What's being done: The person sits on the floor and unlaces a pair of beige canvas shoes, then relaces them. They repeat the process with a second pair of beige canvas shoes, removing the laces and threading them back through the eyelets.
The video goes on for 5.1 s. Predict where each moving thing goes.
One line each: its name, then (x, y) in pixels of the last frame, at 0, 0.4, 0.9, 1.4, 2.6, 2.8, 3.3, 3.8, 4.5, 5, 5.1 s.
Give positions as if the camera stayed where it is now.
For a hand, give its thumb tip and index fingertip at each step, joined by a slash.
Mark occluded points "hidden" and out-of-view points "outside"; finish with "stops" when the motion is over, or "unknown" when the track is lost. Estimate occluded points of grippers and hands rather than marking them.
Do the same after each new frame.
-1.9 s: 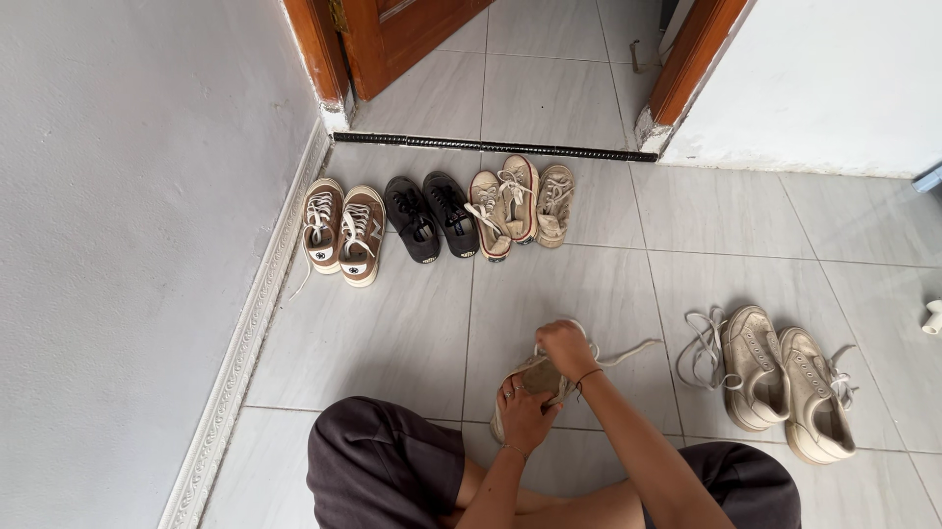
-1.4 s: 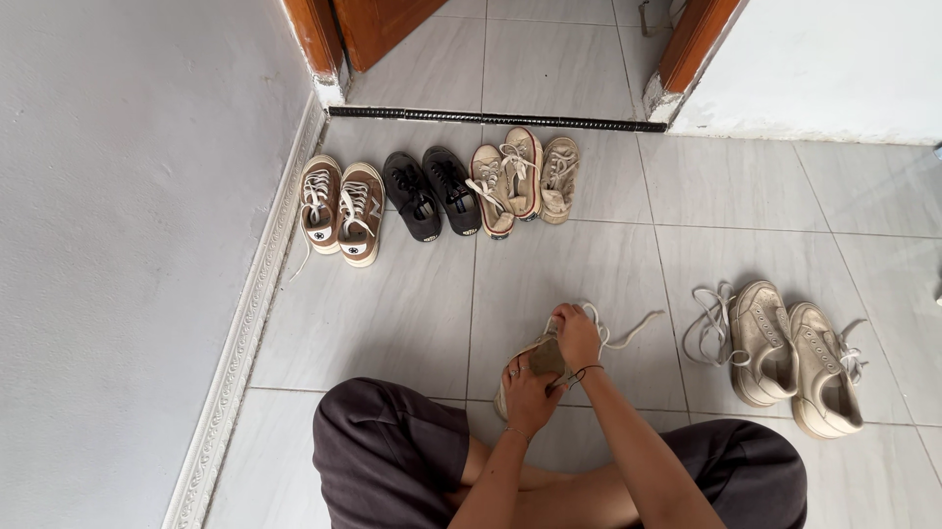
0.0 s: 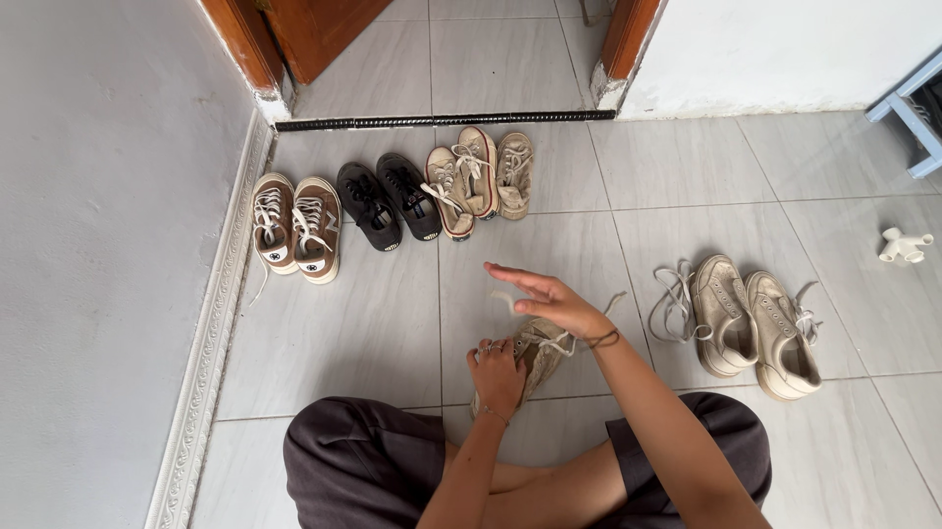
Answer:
off-white shoelace: (548, 336) (544, 336) (523, 344) (520, 342) (533, 334) (535, 336) (553, 313) (539, 332) (537, 337) (575, 309) (572, 315)
left hand: (521, 361)/(509, 342) (531, 364)/(532, 357) (540, 370)/(541, 357) (541, 378)/(548, 364) (546, 384)/(552, 378) (550, 377)/(553, 380) (546, 380)/(551, 375) stops
right hand: (521, 310)/(506, 281) (550, 327)/(565, 339) (487, 363)/(478, 364) (532, 338)/(536, 334) (543, 314)/(543, 299) (556, 335)/(558, 335) (568, 262)/(568, 259) (544, 340)/(557, 342) (563, 347)/(561, 345) (637, 266)/(637, 261) (625, 283)/(627, 269)

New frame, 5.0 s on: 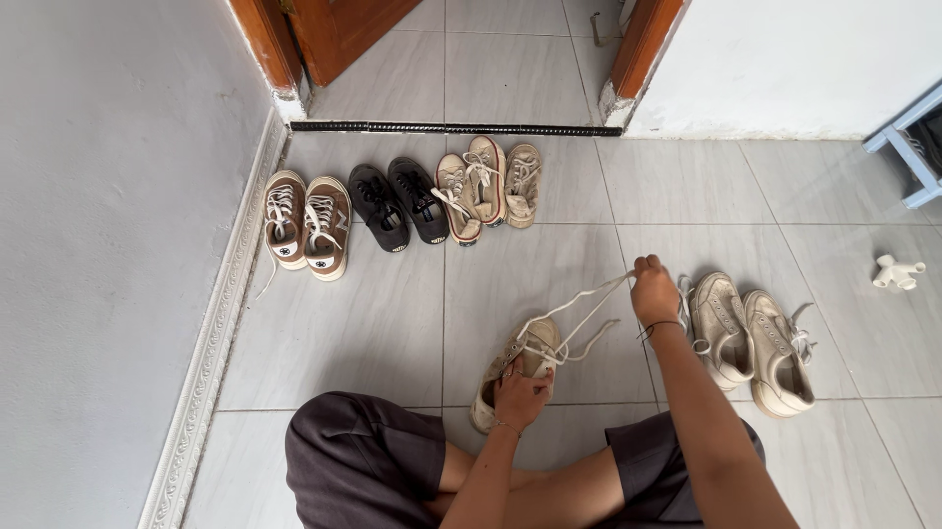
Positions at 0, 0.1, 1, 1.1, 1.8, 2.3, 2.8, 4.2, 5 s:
beige canvas shoe: (515, 373) (515, 374) (508, 373) (507, 371) (500, 361) (506, 368) (512, 370) (521, 370) (513, 381)
off-white shoelace: (577, 317) (574, 323) (542, 335) (538, 334) (534, 324) (557, 323) (551, 234) (518, 308) (520, 308)
left hand: (549, 387)/(553, 385) (551, 392)/(552, 386) (520, 366)/(519, 369) (521, 363)/(519, 361) (517, 346)/(516, 344) (502, 368)/(498, 349) (493, 373)/(496, 346) (507, 339)/(504, 338) (513, 332)/(510, 334)
right hand: (639, 278)/(639, 273) (627, 295)/(630, 281) (556, 359)/(541, 350) (550, 357)/(544, 350) (547, 344)/(548, 344) (506, 335)/(499, 332) (579, 176)/(567, 173) (514, 341)/(519, 344) (513, 349)/(519, 353)

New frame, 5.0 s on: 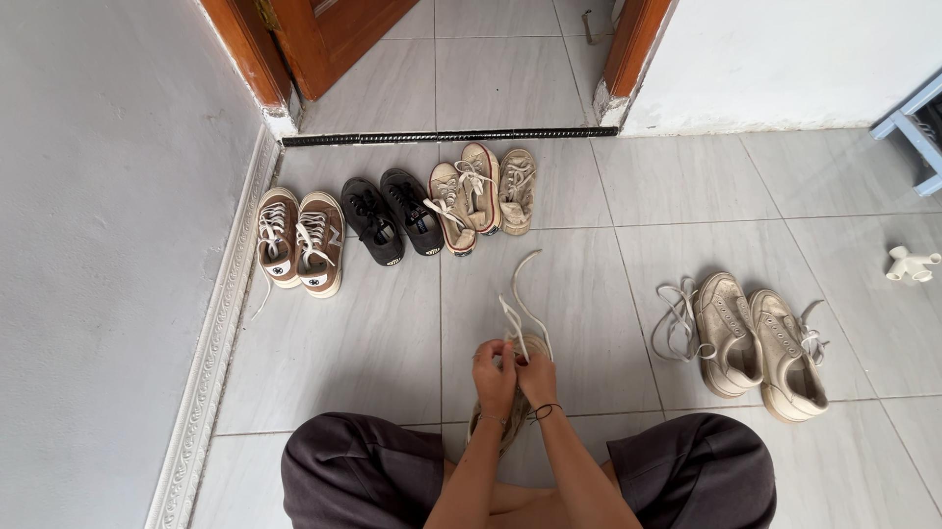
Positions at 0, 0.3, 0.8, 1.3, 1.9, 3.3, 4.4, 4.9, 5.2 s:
beige canvas shoe: (512, 394) (510, 400) (512, 397) (548, 347) (598, 281) (641, 243) stops
beige canvas shoe: (517, 191) (517, 191) (517, 191) (517, 191) (517, 191) (517, 191) (532, 377) stops
off-white shoelace: (518, 319) (522, 332) (523, 346) (621, 255) (660, 222) stops
off-white shoelace: (518, 179) (518, 179) (518, 179) (518, 179) (518, 179) (518, 179) (533, 371) (560, 354) (546, 359)
left hand: (509, 345)/(506, 347) (429, 360)/(431, 361) (489, 401)/(473, 398) (525, 363)/(525, 346) (584, 290)/(580, 277) (493, 319)/(489, 297) (504, 391)/(507, 357) (496, 389)/(506, 352) (520, 381)/(520, 356)
right hand: (513, 361)/(519, 364) (583, 338)/(571, 342) (524, 404)/(546, 393) (686, 211)/(666, 218) (689, 191)/(684, 198) (510, 234)/(503, 200) (539, 381)/(545, 368) (636, 307)/(639, 306) (567, 311)/(571, 308)

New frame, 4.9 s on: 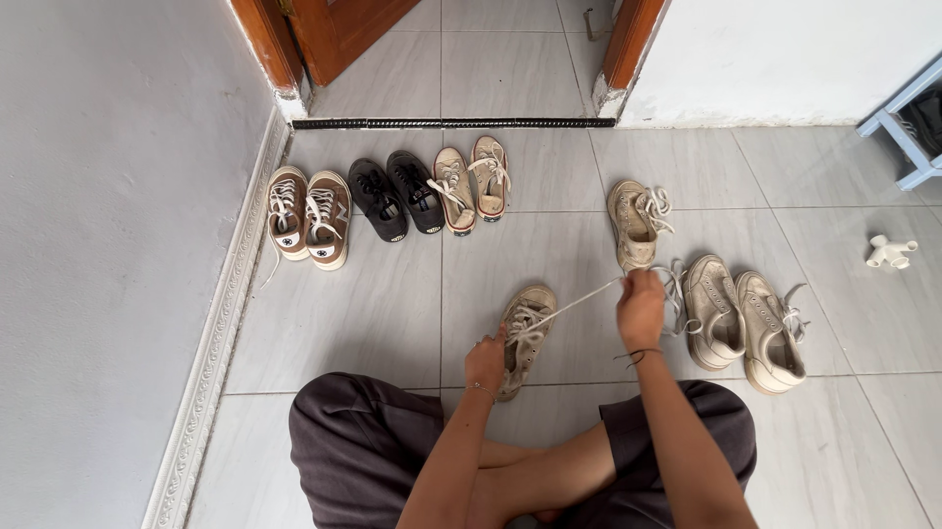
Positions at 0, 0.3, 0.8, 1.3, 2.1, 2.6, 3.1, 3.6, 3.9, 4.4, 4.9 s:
off-white shoelace: (552, 314) (539, 310) (518, 330) (511, 317) (510, 321) (506, 324) (503, 323) (506, 325) (506, 324) (511, 331) (518, 330)
left hand: (490, 359)/(500, 325) (513, 350)/(515, 326) (514, 341)/(516, 334) (480, 314)/(470, 299) (479, 300)/(490, 310) (463, 260)/(457, 258) (509, 361)/(501, 350) (518, 374)/(524, 349) (515, 376)/(529, 357) (519, 382)/(535, 366) (516, 382)/(535, 365)
right hand: (625, 278)/(628, 276) (560, 276)/(564, 274) (521, 346)/(530, 325) (531, 344)/(529, 335) (564, 306)/(559, 318) (533, 316)/(529, 320) (534, 333)/(530, 328) (526, 335)/(528, 341) (531, 330)/(533, 335) (535, 319)/(533, 326) (554, 320)/(551, 330)

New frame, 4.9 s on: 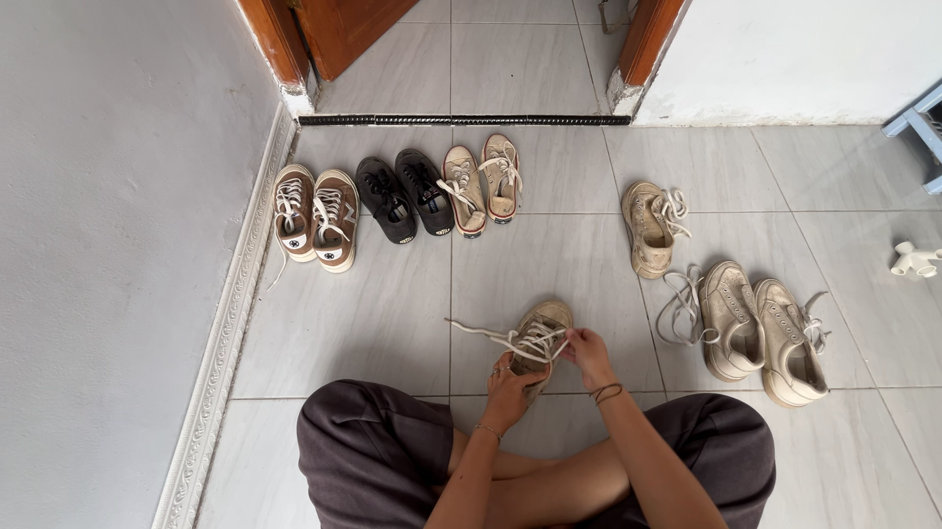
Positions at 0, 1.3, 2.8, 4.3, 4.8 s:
right hand: (564, 327)/(561, 337) (574, 287)/(578, 295) (521, 344)/(519, 338) (527, 329)/(518, 325) (519, 326)/(520, 331)

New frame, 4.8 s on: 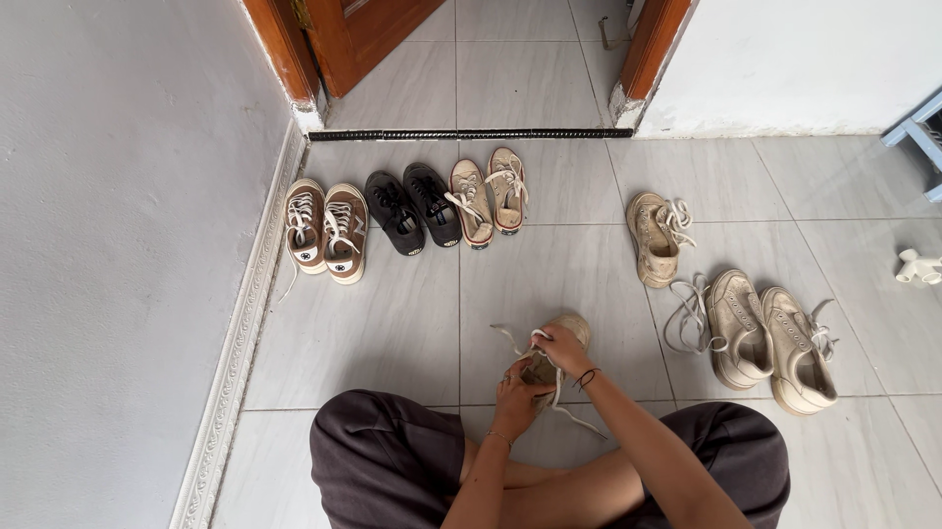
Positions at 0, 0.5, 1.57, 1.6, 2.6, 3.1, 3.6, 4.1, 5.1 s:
beige canvas shoe: (548, 364) (545, 370) (555, 368) (555, 367) (551, 373) (554, 374) (554, 374) stops
off-white shoelace: (540, 351) (548, 352) (561, 346) (561, 345) (546, 364) (548, 368) (550, 367) (543, 363) (545, 352)
left hand: (528, 399)/(555, 388) (531, 403)/(555, 393) (532, 402)/(559, 395) (533, 402)/(560, 395) (522, 375)/(531, 361) (524, 378)/(533, 366) (518, 379)/(529, 360) (519, 379)/(528, 362) (531, 366)/(529, 368)
right hand: (532, 336)/(533, 341) (547, 320)/(544, 319) (582, 294)/(575, 295) (583, 294)/(576, 295) (539, 354)/(541, 351) (541, 362)/(543, 358) (544, 350)/(544, 347) (533, 354)/(533, 349) (547, 357)/(550, 350)

